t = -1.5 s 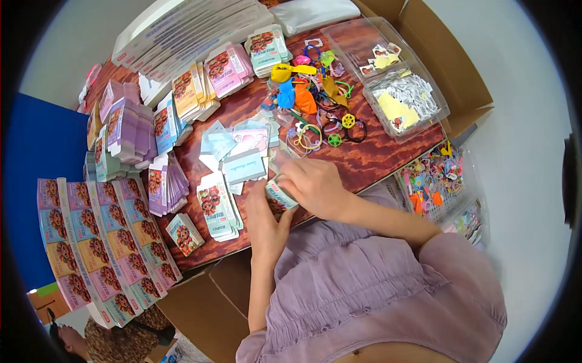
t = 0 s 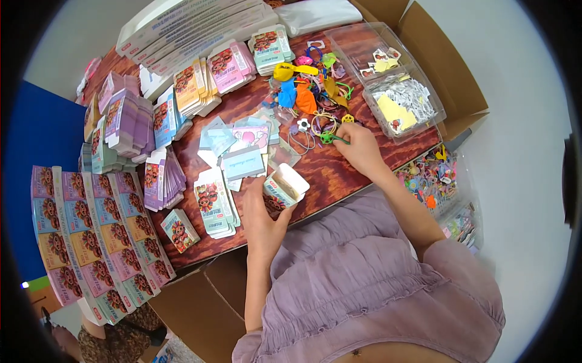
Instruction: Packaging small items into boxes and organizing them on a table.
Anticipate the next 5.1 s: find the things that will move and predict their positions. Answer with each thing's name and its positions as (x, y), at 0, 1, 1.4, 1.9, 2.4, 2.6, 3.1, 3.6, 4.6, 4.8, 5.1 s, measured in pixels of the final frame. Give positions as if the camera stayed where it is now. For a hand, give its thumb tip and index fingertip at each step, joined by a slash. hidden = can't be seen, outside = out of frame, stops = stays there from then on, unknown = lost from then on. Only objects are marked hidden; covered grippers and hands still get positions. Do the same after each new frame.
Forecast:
mint green cartoon box: (283, 189) (285, 189) (276, 189) (284, 180) (300, 176) (295, 177) (286, 181) stops
green wheel hair tie: (328, 138) (300, 166) hidden hidden hidden hidden hidden hidden hidden hidden hidden
small white and yellow stickers: hidden hidden hidden hidden hidden hidden hidden hidden (427, 94) (399, 104) (386, 115)
left hand: (291, 206)/(262, 179) (297, 201)/(268, 175) (293, 198)/(263, 175) (299, 199)/(268, 172) (310, 196)/(286, 163) (307, 197)/(281, 165) (300, 201)/(270, 171) (299, 201)/(272, 170) stops
right hand: (336, 142)/(342, 136) (295, 174)/(290, 160) (292, 187)/(276, 172) (403, 108)/(404, 106) (408, 99)/(410, 99) (413, 101)/(413, 100) (415, 99)/(415, 99) (405, 95)/(406, 93) (422, 90)/(420, 88) (401, 108)/(397, 100) (388, 120)/(387, 114)

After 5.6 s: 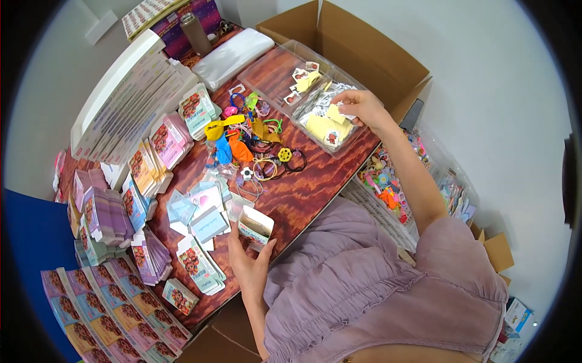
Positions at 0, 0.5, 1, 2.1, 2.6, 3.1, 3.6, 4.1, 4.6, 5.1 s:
mint green cartoon box: (255, 228) (268, 216) (252, 230) (264, 232) (266, 237) (271, 240) (269, 245) (248, 272) (246, 278) (245, 276)
small white and yellow stickers: (338, 113) (279, 196) (243, 211) hidden hidden hidden hidden hidden hidden hidden
left hand: (271, 242)/(237, 224) (281, 229)/(247, 213) (272, 230)/(235, 222) (265, 242)/(237, 222) (265, 244)/(238, 228) (266, 245)/(238, 223) (263, 247)/(250, 228) (239, 270)/(230, 256) (240, 276)/(221, 263) (240, 277)/(222, 264)
right hand: (338, 110)/(339, 110) (277, 187)/(275, 180) (250, 219)/(237, 210) (268, 219)/(262, 203) (264, 222)/(259, 218) (269, 222)/(267, 219) (276, 232)/(264, 227) (244, 256)/(235, 256) (235, 266)/(227, 267) (231, 262)/(231, 261)

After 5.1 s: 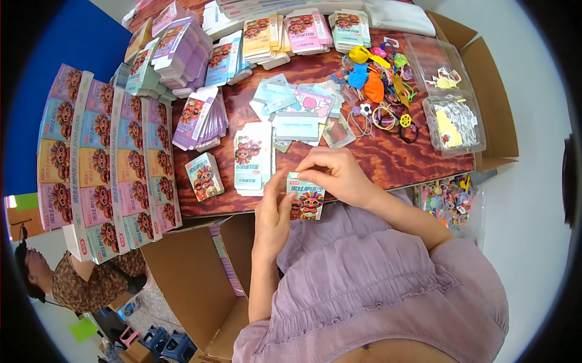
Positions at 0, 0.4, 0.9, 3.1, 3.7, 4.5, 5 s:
mint green cartoon box: (306, 197) (308, 196) (272, 192) (201, 176) stops
mint green cartoon box: (249, 159) (249, 159) (249, 159) (326, 185) (326, 193) (274, 165) (296, 166)
blue card packet: (296, 126) (296, 126) (296, 126) (296, 126) (296, 126) (291, 128) (342, 155)
left hand: (292, 195)/(284, 171) (294, 195)/(283, 172) (248, 190)/(241, 168) (314, 186)/(302, 162) (314, 189)/(306, 158) (298, 182)/(264, 151) (298, 185)/(278, 148)
right hand: (303, 175)/(301, 173) (309, 179)/(306, 177) (290, 172)/(282, 159) (339, 170)/(333, 159) (345, 177)/(338, 168) (311, 139)/(302, 122) (347, 137)/(351, 137)

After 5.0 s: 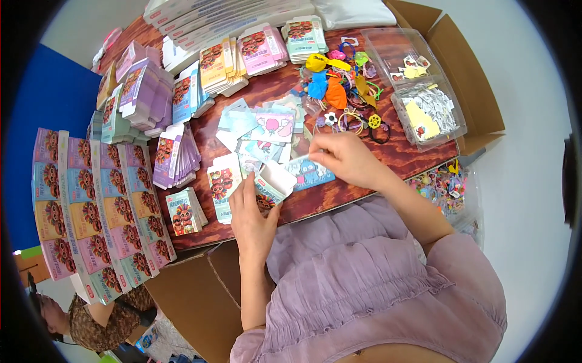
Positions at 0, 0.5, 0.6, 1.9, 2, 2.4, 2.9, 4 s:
mint green cartoon box: (271, 187) (293, 191) (286, 189) (298, 178) (303, 177) (297, 177) (304, 179) (293, 169)
soccer ball hair tie: (329, 122) (329, 122) (329, 122) (318, 156) (317, 157) hidden hidden hidden
blue card packet: (309, 172) (301, 182) (289, 183) hidden hidden hidden hidden hidden
left hand: (275, 205)/(248, 175) (294, 213)/(280, 175) (289, 209)/(269, 174) (307, 194)/(283, 161) (310, 195)/(285, 161) (311, 194)/(280, 164) (317, 195)/(289, 165) (311, 185)/(276, 157)
right hand: (312, 152)/(317, 151) (303, 179)/(306, 175) (312, 156)/(313, 145) (309, 169)/(305, 153) (310, 165)/(302, 147) (319, 170)/(313, 152) (317, 174)/(319, 159) (424, 123)/(426, 121)

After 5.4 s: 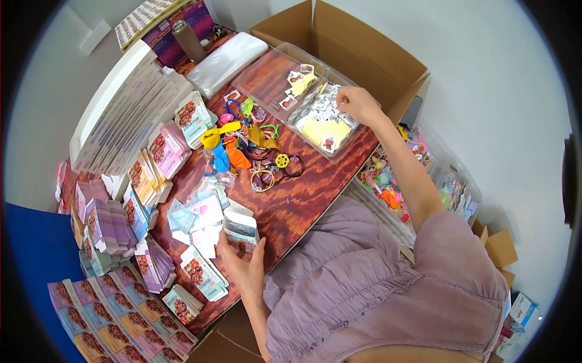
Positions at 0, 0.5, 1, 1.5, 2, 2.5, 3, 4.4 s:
mint green cartoon box: (240, 231) (240, 232) (241, 233) (254, 226) (253, 234) (234, 234) (247, 234) (270, 250)
small white and yellow stickers: hidden (329, 130) (319, 129) (304, 135) (250, 220) (237, 227) hidden hidden
left hand: (260, 242)/(223, 229) (259, 244)/(223, 231) (263, 243)/(226, 231) (272, 238)/(235, 219) (269, 236)/(234, 225) (262, 234)/(222, 234) (264, 237)/(226, 231) (271, 252)/(243, 230)
right hand: (340, 111)/(338, 104) (329, 135)/(327, 125) (318, 136)/(322, 127) (309, 144)/(314, 136) (253, 219)/(251, 208) (251, 236)/(236, 223) (254, 229)/(243, 206) (272, 231)/(263, 228)

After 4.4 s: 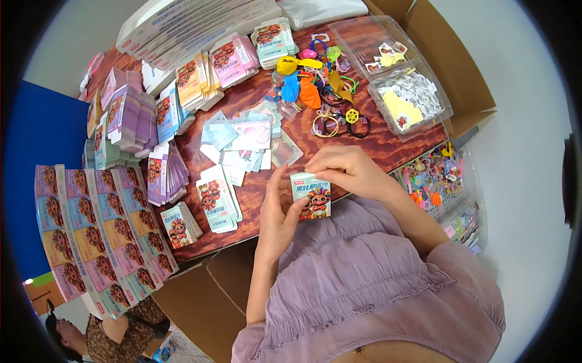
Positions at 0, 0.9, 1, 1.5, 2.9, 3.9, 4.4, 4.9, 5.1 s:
mint green cartoon box: (311, 196) (169, 231) stops
mint green cartoon box: (216, 200) (216, 200) (214, 202) (245, 189) (296, 202) (277, 179) (250, 190) (255, 190) (279, 194)
pink cartoon card packet: (252, 135) (252, 135) (252, 135) (252, 135) (252, 135) (252, 135) (253, 132) (286, 163) (297, 185)
left hand: (305, 201)/(286, 167) (161, 234)/(151, 227) (161, 233)/(148, 231) (254, 208)/(236, 191) (285, 206)/(266, 186) (275, 201)/(246, 171) (271, 201)/(233, 180) (259, 205)/(237, 175) (278, 209)/(266, 174)
right hand: (319, 178)/(312, 172) (227, 206)/(217, 188) (222, 201)/(211, 186) (255, 184)/(250, 178) (301, 181)/(291, 174) (298, 166)/(294, 163) (269, 140)/(262, 114) (298, 163)/(296, 160) (300, 182)/(298, 173)

